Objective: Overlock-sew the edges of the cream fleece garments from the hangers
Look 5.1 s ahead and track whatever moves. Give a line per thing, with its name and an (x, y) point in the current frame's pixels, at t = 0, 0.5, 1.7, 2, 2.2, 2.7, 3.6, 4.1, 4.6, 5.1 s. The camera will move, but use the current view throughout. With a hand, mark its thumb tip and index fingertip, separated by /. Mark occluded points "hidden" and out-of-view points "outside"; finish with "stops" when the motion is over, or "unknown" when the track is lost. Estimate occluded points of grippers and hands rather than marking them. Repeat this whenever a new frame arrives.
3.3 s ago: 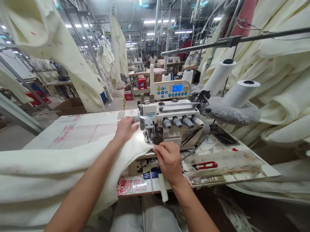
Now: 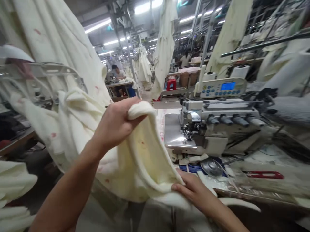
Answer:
cream fleece garment: (114, 155) (116, 142) (130, 141) (127, 137) (126, 139) (131, 138) (138, 141) (134, 142) (137, 142) (130, 139)
left hand: (145, 118)/(145, 115) (174, 129)/(172, 118) (184, 136)/(184, 139) (183, 135)/(183, 139) (184, 135)/(183, 139) (185, 136)/(183, 140) (188, 160)/(192, 152) (189, 169)/(197, 164) (195, 169)/(203, 166) (186, 141)/(185, 138)
right hand: (174, 185)/(167, 173) (199, 142)/(195, 139) (199, 138)/(198, 140) (206, 144)/(205, 142) (194, 149)/(196, 158) (200, 153)/(193, 141) (196, 167)/(195, 162) (198, 169)/(198, 175) (205, 169)/(202, 176) (210, 170)/(203, 167)

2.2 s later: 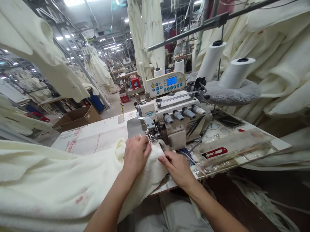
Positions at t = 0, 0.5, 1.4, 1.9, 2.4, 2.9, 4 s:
cream fleece garment: (68, 184) (75, 179) (83, 183) (74, 191) (74, 192) (68, 186) (49, 189)
left hand: (147, 142)/(148, 147) (148, 143)/(148, 148) (155, 173)/(157, 162) (159, 183)/(164, 175) (163, 185)/(168, 179) (148, 151)/(148, 147) (129, 120)/(124, 118)
right hand: (159, 156)/(164, 163) (165, 158)/(157, 146) (164, 177)/(164, 170) (167, 179)/(169, 185) (171, 180)/(171, 188) (177, 174)/(170, 176) (166, 179)/(162, 177)

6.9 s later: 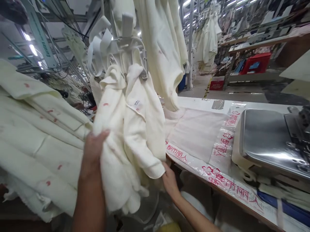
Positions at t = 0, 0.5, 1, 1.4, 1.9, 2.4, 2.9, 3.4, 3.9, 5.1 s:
cream fleece garment: (124, 142) (111, 150) (93, 163) (153, 132) (162, 145) (167, 132) (172, 137) (182, 141) (178, 138) (188, 142)
right hand: (162, 167)/(156, 164) (152, 207)/(146, 193) (141, 197)/(133, 193) (238, 182)/(242, 150) outside/(261, 227) outside outside outside outside outside

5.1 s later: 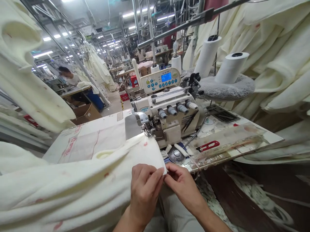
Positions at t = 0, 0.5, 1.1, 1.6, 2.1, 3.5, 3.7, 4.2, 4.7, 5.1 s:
cream fleece garment: (73, 190) (69, 193) (68, 185) (75, 176) (23, 210) outside stops
cream fleece garment: hidden hidden hidden hidden hidden outside outside outside (51, 221) (51, 197)
left hand: (158, 175)/(163, 171) (161, 177)/(166, 175) (137, 130)/(136, 129) (133, 117)/(130, 114) (129, 165)/(130, 162) unknown
right hand: (160, 174)/(161, 178) (171, 169)/(163, 168) (161, 151)/(156, 151) (160, 153)/(156, 149) (148, 159)/(147, 165) unknown

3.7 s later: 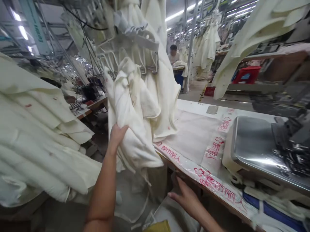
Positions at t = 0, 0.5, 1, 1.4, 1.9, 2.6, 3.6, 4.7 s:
cream fleece garment: (131, 119) (138, 129) (163, 146) (167, 135) (173, 140) (171, 144) (178, 141) (180, 144)
left hand: (128, 125)/(124, 123) (203, 179)/(212, 151) (217, 116)/(211, 116) outside (294, 169)/(294, 174) (291, 165)/(287, 168) (294, 166)/(289, 167) (297, 216)/outside
right hand: (170, 187)/(170, 176) (224, 199)/(223, 186) outside outside outside outside outside outside

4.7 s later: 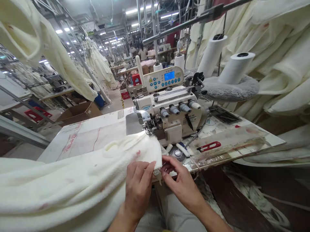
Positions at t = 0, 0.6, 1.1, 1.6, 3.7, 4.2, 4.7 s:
cream fleece garment: (75, 187) (75, 184) (87, 172) (77, 176) outside stops
left hand: (150, 170)/(156, 163) (141, 137)/(141, 134) (137, 126)/(136, 125) (133, 113)/(132, 109) outside outside (62, 149)/(70, 147)
right hand: (164, 169)/(159, 159) (172, 166)/(163, 166) (161, 145)/(158, 144) (160, 150)/(156, 149) unknown

